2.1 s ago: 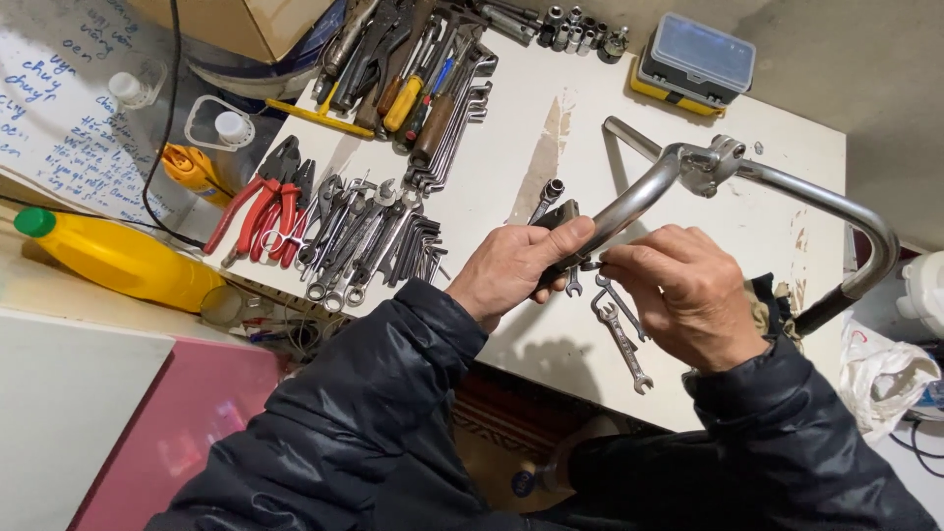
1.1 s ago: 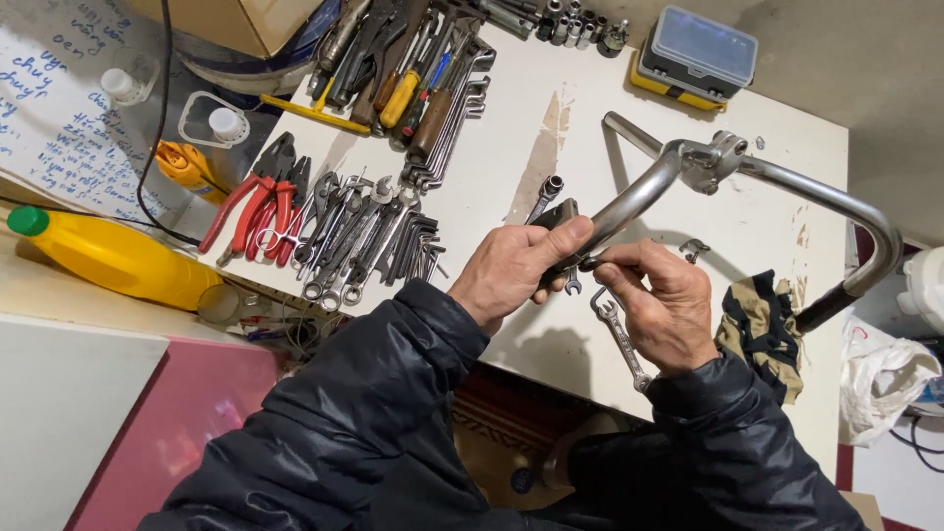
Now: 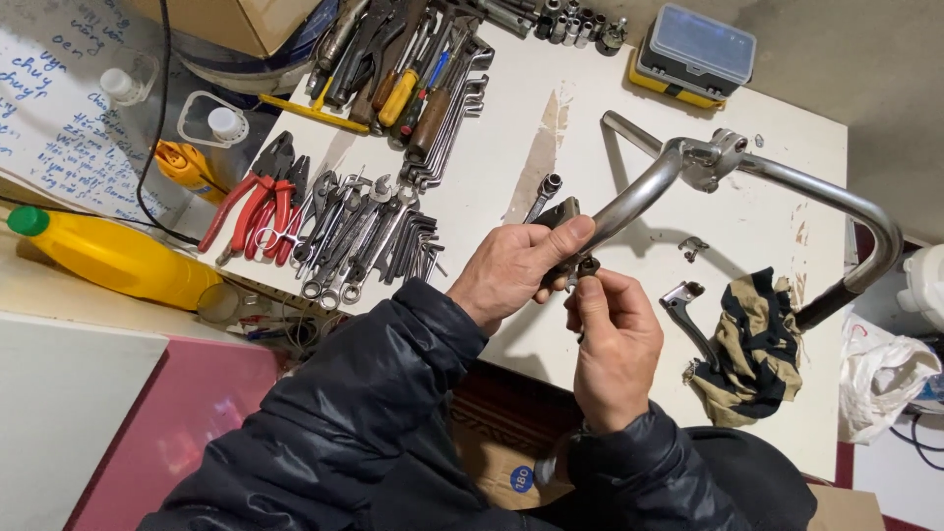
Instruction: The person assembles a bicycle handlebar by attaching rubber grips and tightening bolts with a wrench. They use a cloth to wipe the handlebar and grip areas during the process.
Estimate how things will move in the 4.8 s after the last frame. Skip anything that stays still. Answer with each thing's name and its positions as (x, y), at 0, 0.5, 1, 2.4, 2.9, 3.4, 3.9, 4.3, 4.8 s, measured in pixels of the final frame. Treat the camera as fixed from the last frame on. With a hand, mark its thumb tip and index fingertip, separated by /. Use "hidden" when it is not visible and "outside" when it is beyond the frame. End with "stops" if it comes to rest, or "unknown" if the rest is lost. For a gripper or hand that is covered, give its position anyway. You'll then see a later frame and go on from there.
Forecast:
small dark wrench: (584, 292) (614, 288) (601, 272) (585, 278) (582, 282) (588, 280) (610, 289) (597, 269) (593, 269)
right hand: (588, 281)/(581, 277) (606, 288)/(595, 284) (608, 272)/(599, 269) (585, 271)/(567, 287) (585, 285)/(581, 276) (582, 289)/(580, 282) (603, 291)/(592, 296) (599, 268)/(586, 269) (594, 270)/(584, 282)

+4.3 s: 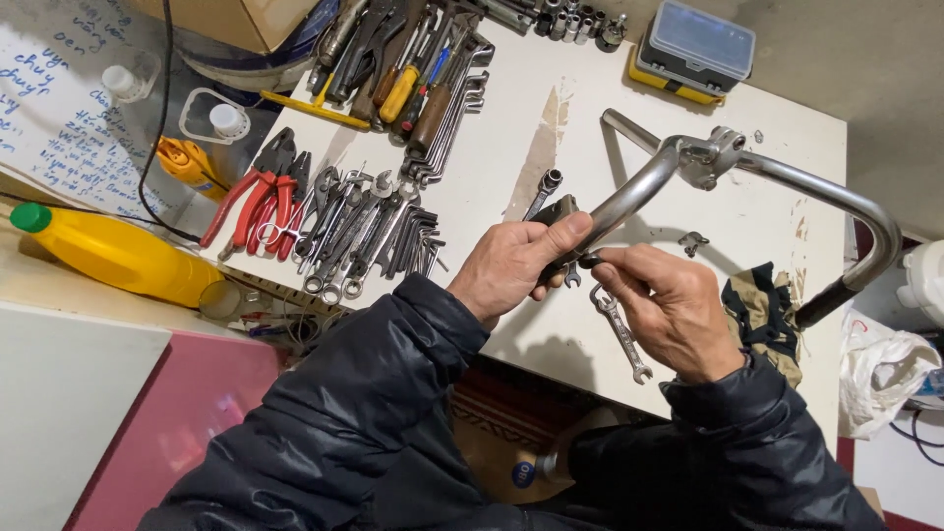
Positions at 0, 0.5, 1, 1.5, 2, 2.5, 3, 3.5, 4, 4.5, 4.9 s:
chrome bicycle handlebar: (717, 155) (716, 153) (714, 154) (714, 152) (713, 153) (716, 153) (726, 157) (707, 133) (680, 145) stops
small dark wrench: (596, 263) (591, 263) (585, 266) (582, 267) (581, 266) (586, 267) (939, 300) (908, 267) (861, 304) (914, 329) hidden
left hand: (587, 217)/(566, 269) (587, 215)/(565, 269) (586, 215)/(563, 267) (583, 215)/(561, 266) (582, 216)/(560, 267) (583, 216)/(559, 266) (596, 257)/(576, 259) (566, 198)/(530, 212) (524, 181)/(506, 188) (566, 172)/(536, 147) (620, 292)/(612, 284)
right hand: (598, 261)/(585, 262) (592, 264)/(583, 275) (585, 263)/(576, 278) (582, 263)/(569, 276) (580, 262)/(563, 278) (586, 268)/(577, 275) (890, 271)/(923, 273) (872, 257)/(879, 252) (818, 295)/(829, 290) (869, 301)/(928, 291) (726, 340)/(729, 321)

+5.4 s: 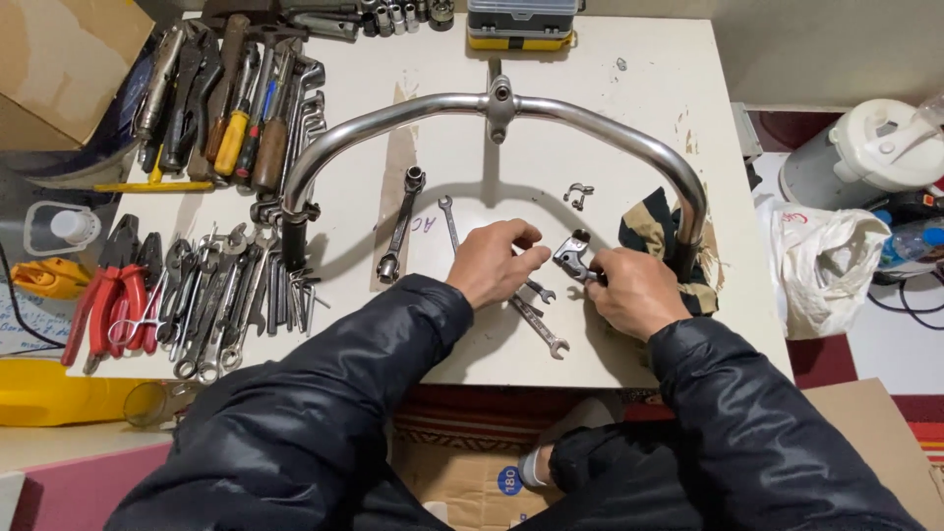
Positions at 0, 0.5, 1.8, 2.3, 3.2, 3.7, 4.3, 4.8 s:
small dark wrench: hidden hidden hidden (588, 235) hidden hidden (763, 273) (771, 233)
brake lever: (581, 263) (560, 275) (507, 276) (513, 284) (548, 306) (560, 321) (614, 293) (638, 248)
small metal clamp bracket: (577, 193) (577, 193) (574, 192) (564, 238) (609, 283) (611, 291) (723, 270) (729, 231)
left hand: (545, 248)/(535, 234) (566, 248)/(544, 233) (509, 255)/(514, 218) (532, 256)/(529, 232) (600, 277)/(599, 269) (605, 291)/(604, 283) (656, 234)/(650, 245) (682, 238)/(681, 209)
right hand: (591, 282)/(594, 267) (572, 287)/(572, 273) (577, 189)/(585, 188) (577, 245)/(577, 233) (625, 275)/(635, 277) (625, 286)/(632, 285) (733, 272)/(754, 274) (738, 230)/(758, 229)

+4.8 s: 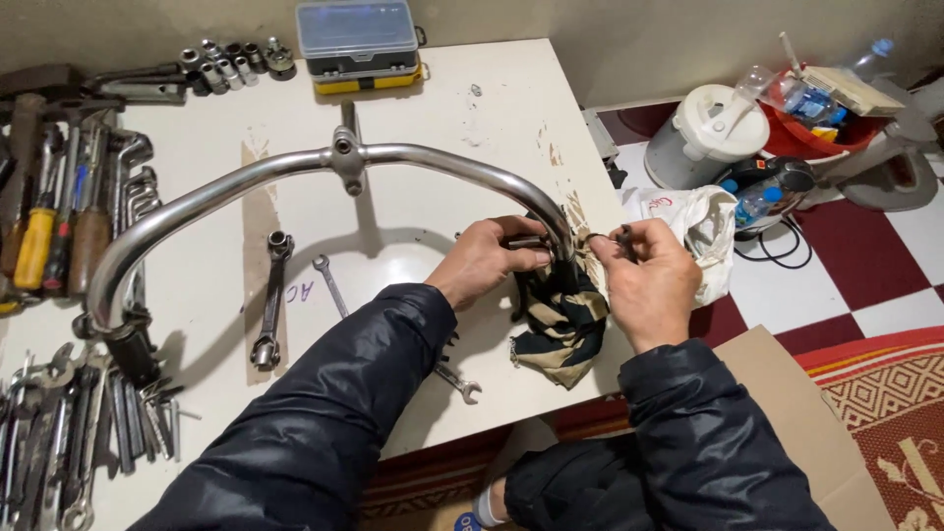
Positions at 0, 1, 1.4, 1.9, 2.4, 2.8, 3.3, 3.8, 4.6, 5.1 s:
small dark wrench: (624, 239) (610, 231) (592, 231) (600, 239) (594, 240) (590, 245) (609, 243) (611, 250) (599, 244) (586, 245)
brake lever: (525, 265) (521, 266) (518, 270) (517, 270) (517, 271) (514, 271) (516, 270) (517, 271) (515, 265) (504, 241)
small metal clamp bracket: (592, 240) (578, 232) (570, 233) (570, 236) (567, 241) (564, 238) (565, 250) (562, 251) (562, 255) (553, 246)
right hand: (595, 242)/(612, 237) (585, 232)/(588, 229) (578, 236)/(580, 233) (576, 236)/(575, 229) (573, 241)/(569, 233) (572, 237)/(576, 232) (575, 242)/(573, 233) (564, 246)/(572, 240) (563, 250)/(562, 238) (564, 249)/(562, 239)

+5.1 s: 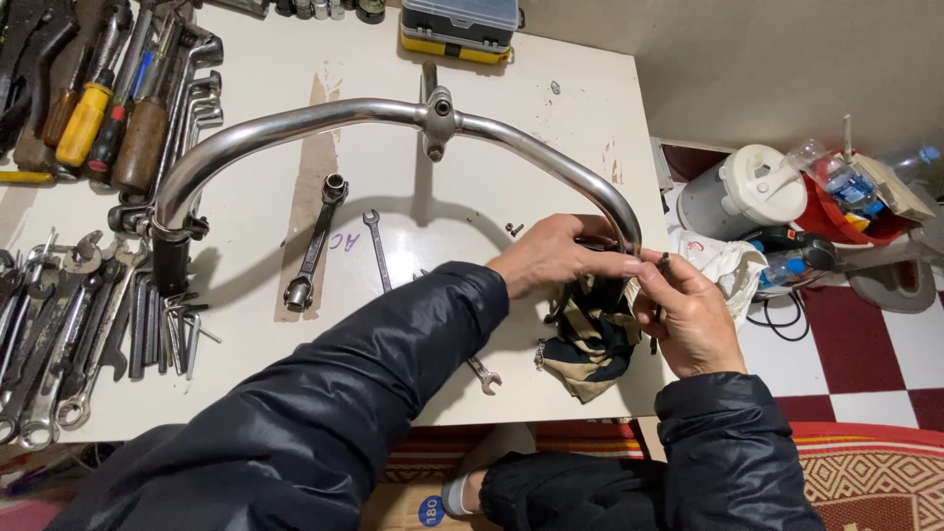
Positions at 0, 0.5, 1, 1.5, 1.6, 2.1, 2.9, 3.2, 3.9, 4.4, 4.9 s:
chrome bicycle handlebar: (440, 119) (424, 102) (397, 85) (394, 93) (395, 98) (395, 106) (386, 106) (385, 111) (397, 112) (401, 116) (402, 120)
small dark wrench: (662, 270) (676, 268) (697, 265) (709, 302) (717, 301) (717, 307) hidden hidden (726, 308) (726, 300) (727, 292)
brake lever: (590, 245) (598, 245) (609, 244) (591, 279) (591, 282) (583, 301) (565, 286) (571, 288) (604, 304) stops
small metal clamp bracket: (638, 263) (644, 250) (652, 232) (647, 263) (648, 267) (645, 280) (650, 276) (657, 280) (653, 289) (652, 303) (645, 303)
left hand: (639, 277)/(634, 244) (651, 226)/(642, 225) (659, 195)/(653, 216) (613, 242)/(621, 218) (607, 250)/(616, 226) (605, 271)/(614, 243) (607, 302)/(627, 259) (623, 326)/(630, 274) (694, 348)/(661, 284) (669, 349)/(646, 297) (644, 345)/(645, 287)
right hand: (640, 268)/(636, 257) (650, 248)/(649, 234) (634, 264)/(668, 212) (635, 280)/(679, 227) (637, 282)/(671, 235) (629, 296)/(664, 250) (645, 290)/(648, 239) (645, 293)/(667, 257) (651, 309)/(670, 268) (648, 330)/(667, 284) (653, 326)/(671, 276)

